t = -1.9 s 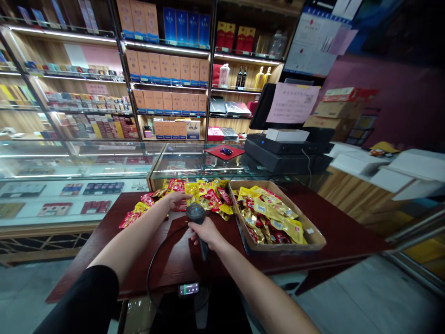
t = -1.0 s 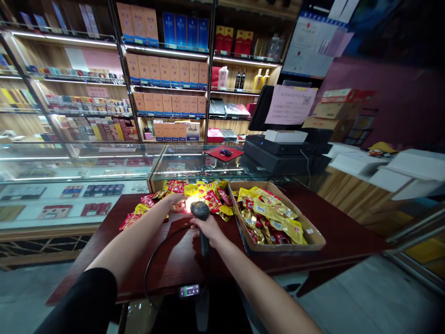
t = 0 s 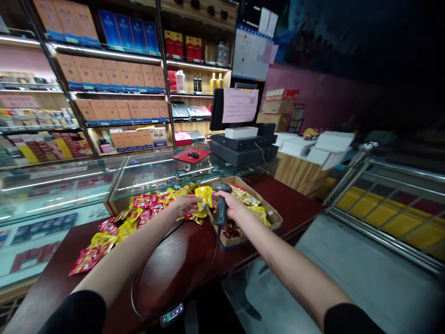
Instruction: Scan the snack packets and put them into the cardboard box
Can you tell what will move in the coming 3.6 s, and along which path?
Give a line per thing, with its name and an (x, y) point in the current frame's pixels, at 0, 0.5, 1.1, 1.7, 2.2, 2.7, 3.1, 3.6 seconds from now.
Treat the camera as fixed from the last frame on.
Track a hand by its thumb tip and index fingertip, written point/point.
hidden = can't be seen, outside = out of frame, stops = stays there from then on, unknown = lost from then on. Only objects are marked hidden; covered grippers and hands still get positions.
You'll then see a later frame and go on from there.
handheld barcode scanner: (222, 195) (251, 191) (177, 216) (169, 229) (180, 220) (183, 214) stops
yellow snack packet: (204, 197) (231, 201) hidden hidden hidden hidden hidden hidden
yellow snack packet: hidden hidden hidden (134, 228) (163, 217) (166, 212) (165, 206) (167, 208)
left hand: (205, 199)/(200, 198) (220, 195)/(216, 194) (146, 230)/(143, 221) (143, 238)/(147, 236) (158, 218)/(157, 215) (168, 217)/(168, 214) (168, 211)/(166, 207) (168, 211)/(166, 206)
right hand: (213, 195)/(212, 193) (243, 190)/(241, 187) (171, 220)/(168, 217) (157, 230)/(158, 232) (168, 224)/(173, 221) (172, 221)/(175, 218) (170, 217)/(175, 214) (171, 218)/(175, 213)

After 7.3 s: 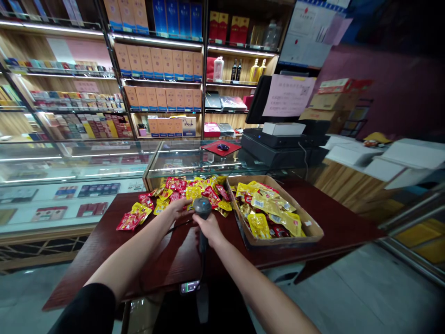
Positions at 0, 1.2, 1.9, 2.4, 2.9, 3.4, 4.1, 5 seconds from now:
handheld barcode scanner: (202, 212) (278, 199) (198, 196) (193, 200) (206, 202) (211, 206) (198, 219) (195, 221)
red snack packet: hidden (191, 201) (184, 199) (183, 203) (190, 209) (197, 210) (191, 192) (189, 195)
right hand: (193, 215)/(194, 215) (267, 198)/(265, 194) (191, 198)/(191, 196) (187, 201)/(187, 200) (200, 210)/(197, 204) (204, 209)/(204, 205) (188, 222)/(190, 227) (185, 226)/(188, 230)

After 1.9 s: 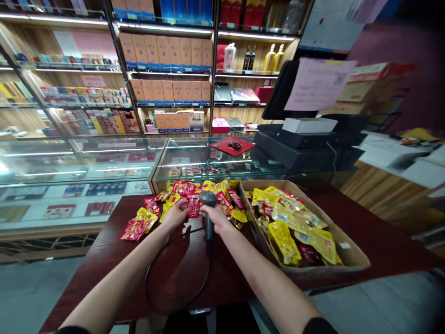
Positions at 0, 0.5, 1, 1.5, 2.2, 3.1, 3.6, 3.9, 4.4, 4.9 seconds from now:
handheld barcode scanner: (209, 205) (203, 209) (219, 217) (225, 221) (209, 234) (206, 237) (218, 223) (255, 214) (324, 196) (290, 192)
red snack packet: (193, 208) (192, 213) (201, 227) (209, 228) (201, 202) (199, 205) (203, 209) (221, 207) (297, 192) hidden
left hand: (191, 211)/(190, 204) (195, 216)/(194, 206) (200, 215)/(194, 211) (208, 227)/(206, 224) (204, 205)/(193, 202) (201, 209)/(192, 208) (204, 211)/(195, 208) (221, 207)/(214, 203) (292, 192)/(282, 188) (251, 188)/(245, 183)
right hand: (201, 208)/(200, 205) (196, 211)/(196, 209) (212, 226)/(208, 218) (217, 225)/(216, 218) (198, 238)/(200, 243) (195, 243)/(198, 248) (207, 226)/(208, 223) unknown

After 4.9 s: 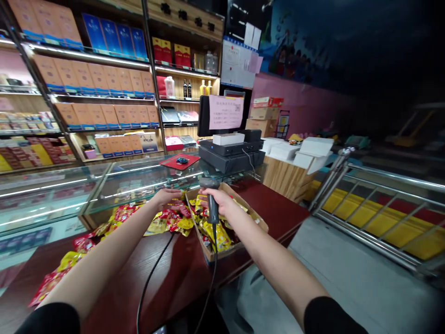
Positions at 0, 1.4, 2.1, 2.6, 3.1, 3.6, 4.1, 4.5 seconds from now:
handheld barcode scanner: (211, 191) (157, 242) (169, 227) (154, 246) (148, 253) (148, 253) (148, 253) (163, 228)
red snack packet: hidden (142, 251) (150, 238) (146, 225) (143, 222) (144, 222) (144, 223) (149, 230)
left hand: (185, 195)/(182, 192) (140, 256)/(137, 241) (149, 235)/(147, 234) (151, 226)/(142, 228) (149, 225)/(142, 226) (150, 225)/(141, 226) (150, 225)/(142, 226) (152, 227)/(147, 229)
right hand: (202, 192)/(201, 190) (148, 246)/(148, 242) (161, 233)/(161, 226) (141, 253)/(145, 255) (135, 262)/(138, 266) (136, 263)/(139, 267) (136, 263)/(139, 269) (153, 234)/(154, 231)

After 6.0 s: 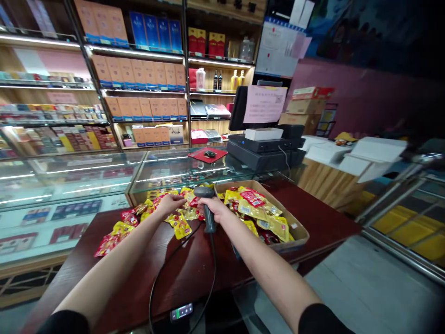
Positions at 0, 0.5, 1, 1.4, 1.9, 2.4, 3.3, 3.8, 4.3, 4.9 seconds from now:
handheld barcode scanner: (206, 199) (188, 217) (183, 224) (186, 221) (191, 219) (188, 222) (181, 233) (184, 231) (181, 232) (197, 214)
yellow snack packet: (181, 226) (178, 227) (170, 223) (169, 225) (174, 221) (176, 216) (178, 207) (177, 205) (180, 207) (183, 210)
left hand: (190, 202)/(187, 200) (178, 225)/(176, 219) (172, 227)/(172, 224) (166, 228)/(168, 224) (176, 222)/(172, 222) unknown
right hand: (197, 202)/(198, 201) (181, 222)/(182, 220) (177, 229)/(177, 226) (178, 227)/(178, 222) (183, 224)/(182, 219) (179, 228)/(180, 227) (173, 242)/(174, 243) (175, 241)/(177, 243) (173, 241)/(174, 242) (189, 218)/(190, 214)

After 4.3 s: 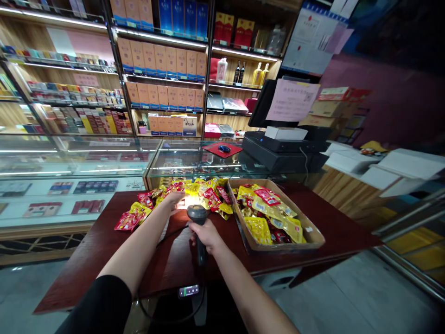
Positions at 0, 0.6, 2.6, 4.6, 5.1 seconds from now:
handheld barcode scanner: (197, 219) (213, 204) (217, 194) (193, 231) (194, 225)
right hand: (189, 226)/(191, 227) (206, 207)/(206, 204) (208, 195)/(210, 195) (181, 235)/(185, 239) (183, 229)/(186, 232)

